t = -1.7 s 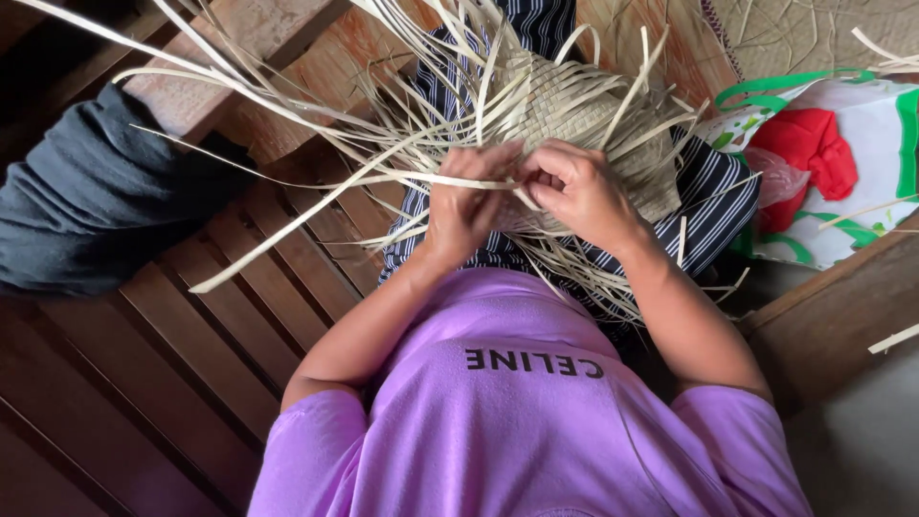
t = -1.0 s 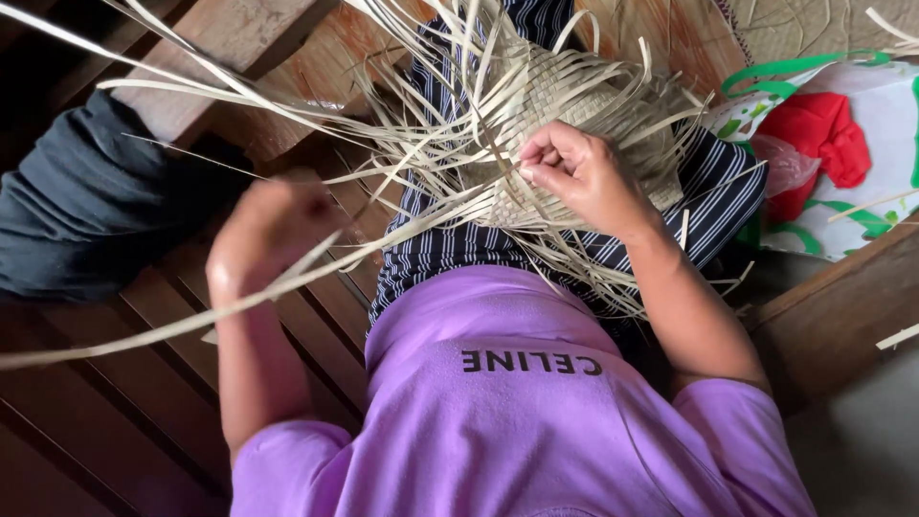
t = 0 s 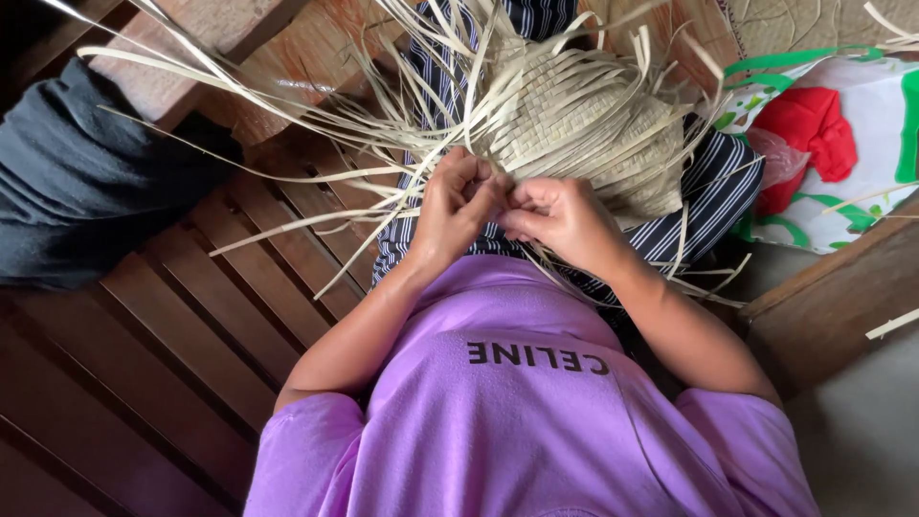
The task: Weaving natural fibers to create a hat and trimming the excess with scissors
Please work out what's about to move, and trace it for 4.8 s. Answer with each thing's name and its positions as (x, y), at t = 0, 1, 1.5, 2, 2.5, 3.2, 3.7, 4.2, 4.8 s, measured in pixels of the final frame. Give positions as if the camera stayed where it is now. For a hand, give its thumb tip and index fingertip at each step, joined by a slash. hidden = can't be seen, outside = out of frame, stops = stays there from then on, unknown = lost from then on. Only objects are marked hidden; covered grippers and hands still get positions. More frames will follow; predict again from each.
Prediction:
left hand: (498, 179)/(496, 191) (504, 194)/(501, 191) (491, 180)/(488, 203) (495, 178)/(493, 195) (500, 184)/(503, 189) (490, 165)/(477, 194) (489, 173)/(503, 181) (511, 182)/(496, 201) (496, 175)/(506, 186)
right hand: (494, 221)/(500, 223) (519, 182)/(509, 186) (531, 139)/(537, 146) (517, 187)/(510, 184) (505, 174)/(502, 174) (460, 122)/(460, 127) (493, 167)/(498, 158) (494, 159)/(495, 172) (511, 182)/(517, 185)

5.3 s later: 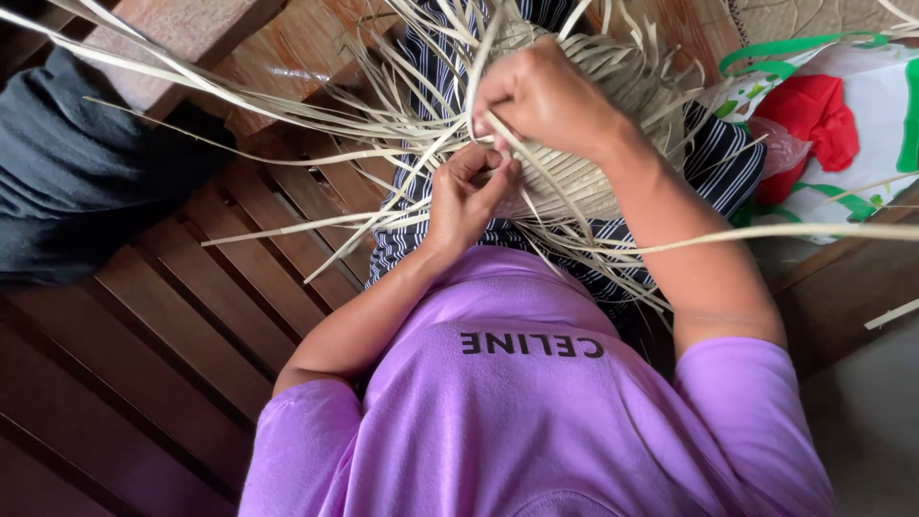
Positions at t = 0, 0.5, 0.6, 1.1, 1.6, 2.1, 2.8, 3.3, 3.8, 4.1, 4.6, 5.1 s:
partly woven straw hat: (577, 122) (573, 120) (574, 119) (574, 118) (585, 123) (588, 126) (582, 126) (579, 119) (578, 116) (573, 122) (596, 116) (597, 101)
left hand: (516, 164)/(514, 181) (510, 165)/(495, 164) (507, 166)/(493, 165) (508, 167)/(474, 165) (518, 166)/(492, 165) (532, 185)/(510, 176) (485, 176)/(483, 181) (247, 177)/(251, 182) (490, 138)/(480, 140) (306, 205)/(292, 221) (500, 128)/(500, 135) (530, 117)/(529, 154)
right hand: (486, 105)/(483, 132) (519, 162)/(520, 150) (511, 158)/(524, 154) (515, 139)/(528, 139) (542, 147)/(550, 161) (509, 230)/(512, 231) (516, 171)/(517, 161) (508, 144)/(509, 143) (519, 193)/(519, 186) (529, 185)/(535, 176) (555, 190)/(569, 175) (591, 224)/(572, 217)

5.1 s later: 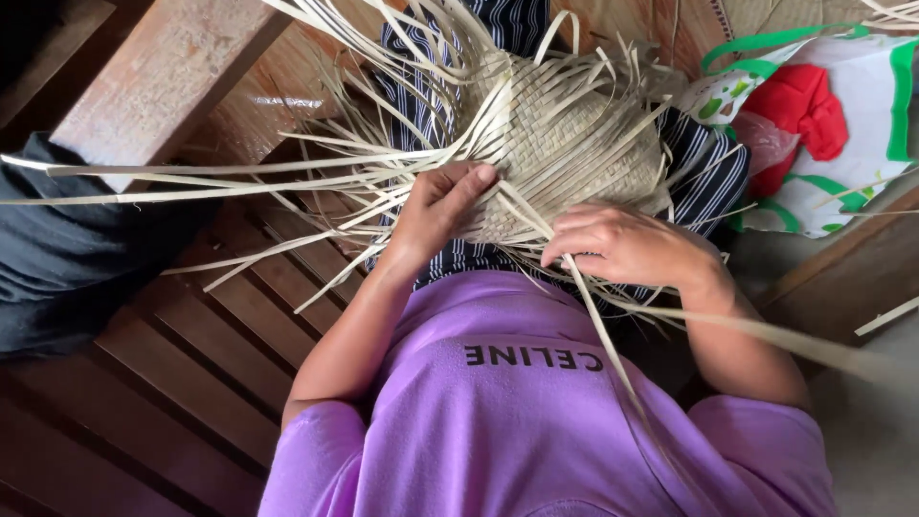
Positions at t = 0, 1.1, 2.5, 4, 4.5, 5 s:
partly woven straw hat: (560, 151) (544, 170) (543, 183) (520, 158) (543, 148) (586, 178)
clear plastic bag: (764, 141) (764, 141) (764, 141) (764, 141) (802, 133) outside
left hand: (492, 179)/(495, 211) (495, 182)/(472, 188) (476, 200)/(473, 199) (576, 140)/(566, 144) (657, 81)/(635, 50) outside
right hand: (566, 264)/(547, 257) (541, 130)/(547, 107) (527, 161)/(539, 141) (707, 189)/(714, 196) (832, 124)/(819, 126) outside

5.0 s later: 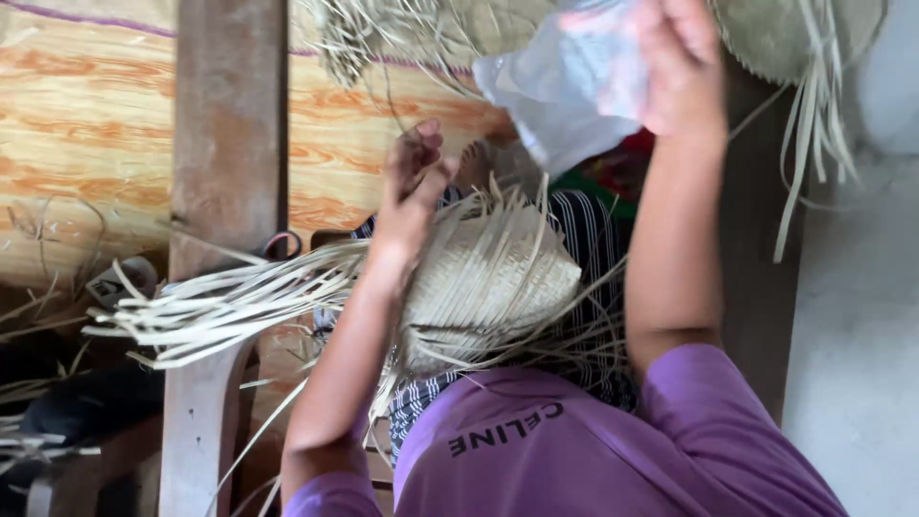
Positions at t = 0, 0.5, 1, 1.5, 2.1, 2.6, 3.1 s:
partly woven straw hat: (481, 284) (481, 284) (481, 284) (481, 284) (481, 284) (481, 312) (496, 300)
clear plastic bag: (567, 86) (565, 122) (538, 178) (484, 119) (509, 148) (622, 111) (580, 172)
left hand: (450, 164)/(434, 127) (452, 177)/(465, 169) (450, 188)/(456, 171) (393, 178)/(416, 165) (445, 182)/(457, 183) (489, 277)/(502, 263) (475, 307)/(473, 279)
right hand: (647, 23)/(642, 0) (631, 92)/(648, 38) (525, 140)/(532, 109) (734, 75)/(699, 60) (540, 106)/(510, 112) (593, 168)/(597, 161) (588, 135)/(597, 141)

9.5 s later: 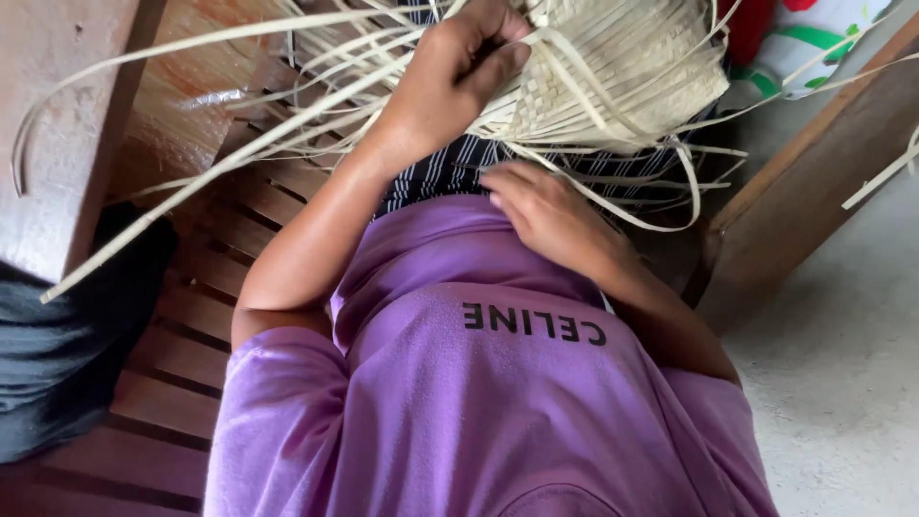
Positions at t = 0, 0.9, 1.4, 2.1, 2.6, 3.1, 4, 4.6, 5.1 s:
partly woven straw hat: (603, 65) (568, 55) (549, 53) stops
small knife with white handle: hidden (863, 180) (835, 190) (853, 151) (843, 196) stops
left hand: (521, 50)/(516, 66) (475, 85)/(465, 112) outside outside unknown
right hand: (497, 199)/(483, 183) (849, 201)/(873, 172) (828, 202)/(845, 192) (847, 165)/(850, 157) (779, 40)/(781, 15) outside outside outside outside

